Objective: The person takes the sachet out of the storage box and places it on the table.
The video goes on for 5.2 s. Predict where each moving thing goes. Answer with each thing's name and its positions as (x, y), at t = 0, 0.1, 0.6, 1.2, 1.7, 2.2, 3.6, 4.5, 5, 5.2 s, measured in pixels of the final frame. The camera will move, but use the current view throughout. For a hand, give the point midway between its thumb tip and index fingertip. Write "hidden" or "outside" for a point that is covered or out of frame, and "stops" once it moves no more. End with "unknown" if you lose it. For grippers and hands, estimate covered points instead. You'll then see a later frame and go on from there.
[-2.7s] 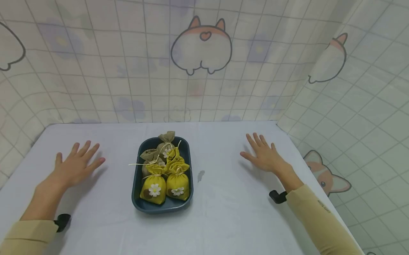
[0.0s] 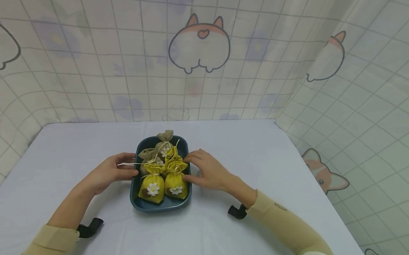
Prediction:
yellow sachet with white flower: (176, 183) (176, 183) (176, 183) (175, 185) (175, 186) (175, 185) (195, 161) (221, 150) (229, 145) (230, 145)
right hand: (183, 168) (183, 168) (179, 169) (174, 172) (173, 174) (173, 174) (200, 150) (224, 140) (232, 136) (234, 136)

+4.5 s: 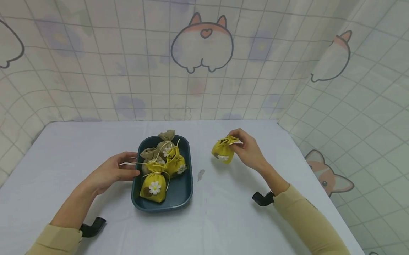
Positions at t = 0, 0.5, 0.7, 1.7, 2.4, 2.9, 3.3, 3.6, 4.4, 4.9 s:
yellow sachet with white flower: (223, 150) (231, 146) (233, 146) stops
right hand: (227, 141) (234, 136) (236, 136) (236, 138) (231, 132) (203, 145) (189, 150) (182, 151) (175, 157) (175, 155)

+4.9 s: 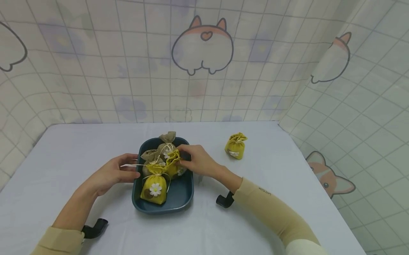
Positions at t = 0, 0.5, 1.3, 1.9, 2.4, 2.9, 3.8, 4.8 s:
yellow sachet with white flower: (174, 165) (179, 156) (214, 152) (229, 158) (233, 160) stops
right hand: (175, 157) (185, 147) (217, 143) (231, 149) (235, 151) (237, 149) (214, 146) (166, 170)

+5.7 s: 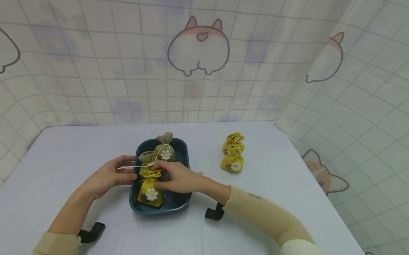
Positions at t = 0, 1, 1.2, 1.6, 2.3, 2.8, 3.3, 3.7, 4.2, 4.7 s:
yellow sachet with white flower: (151, 191) (155, 185) (160, 179) (174, 167) (202, 162) (217, 165) (225, 168) (225, 171) (225, 171) (228, 165)
right hand: (155, 177) (155, 174) (160, 169) (176, 156) (206, 152) (219, 155) (228, 158) (229, 161) (228, 161) (227, 154)

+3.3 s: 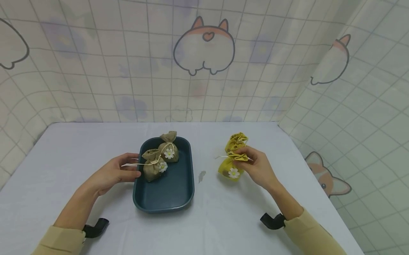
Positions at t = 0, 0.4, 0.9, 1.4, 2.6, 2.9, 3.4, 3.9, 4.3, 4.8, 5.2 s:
beige sachet with white flower: (153, 166) (153, 166) (153, 166) (153, 166) (153, 166) (153, 166) (154, 164) (155, 166) (155, 167) (159, 165) (169, 158)
right hand: (232, 158) (232, 161) (231, 161) (231, 154) (179, 147) (165, 153) (155, 157) (154, 158) (154, 158) (159, 154) (170, 146)

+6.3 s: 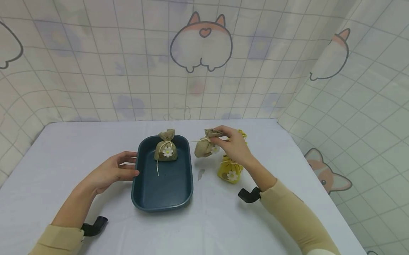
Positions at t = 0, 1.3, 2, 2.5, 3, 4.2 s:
beige sachet with white flower: (207, 145) (219, 148) stops
right hand: (209, 136) (221, 138) (221, 130) (202, 128) (183, 131) (168, 139)

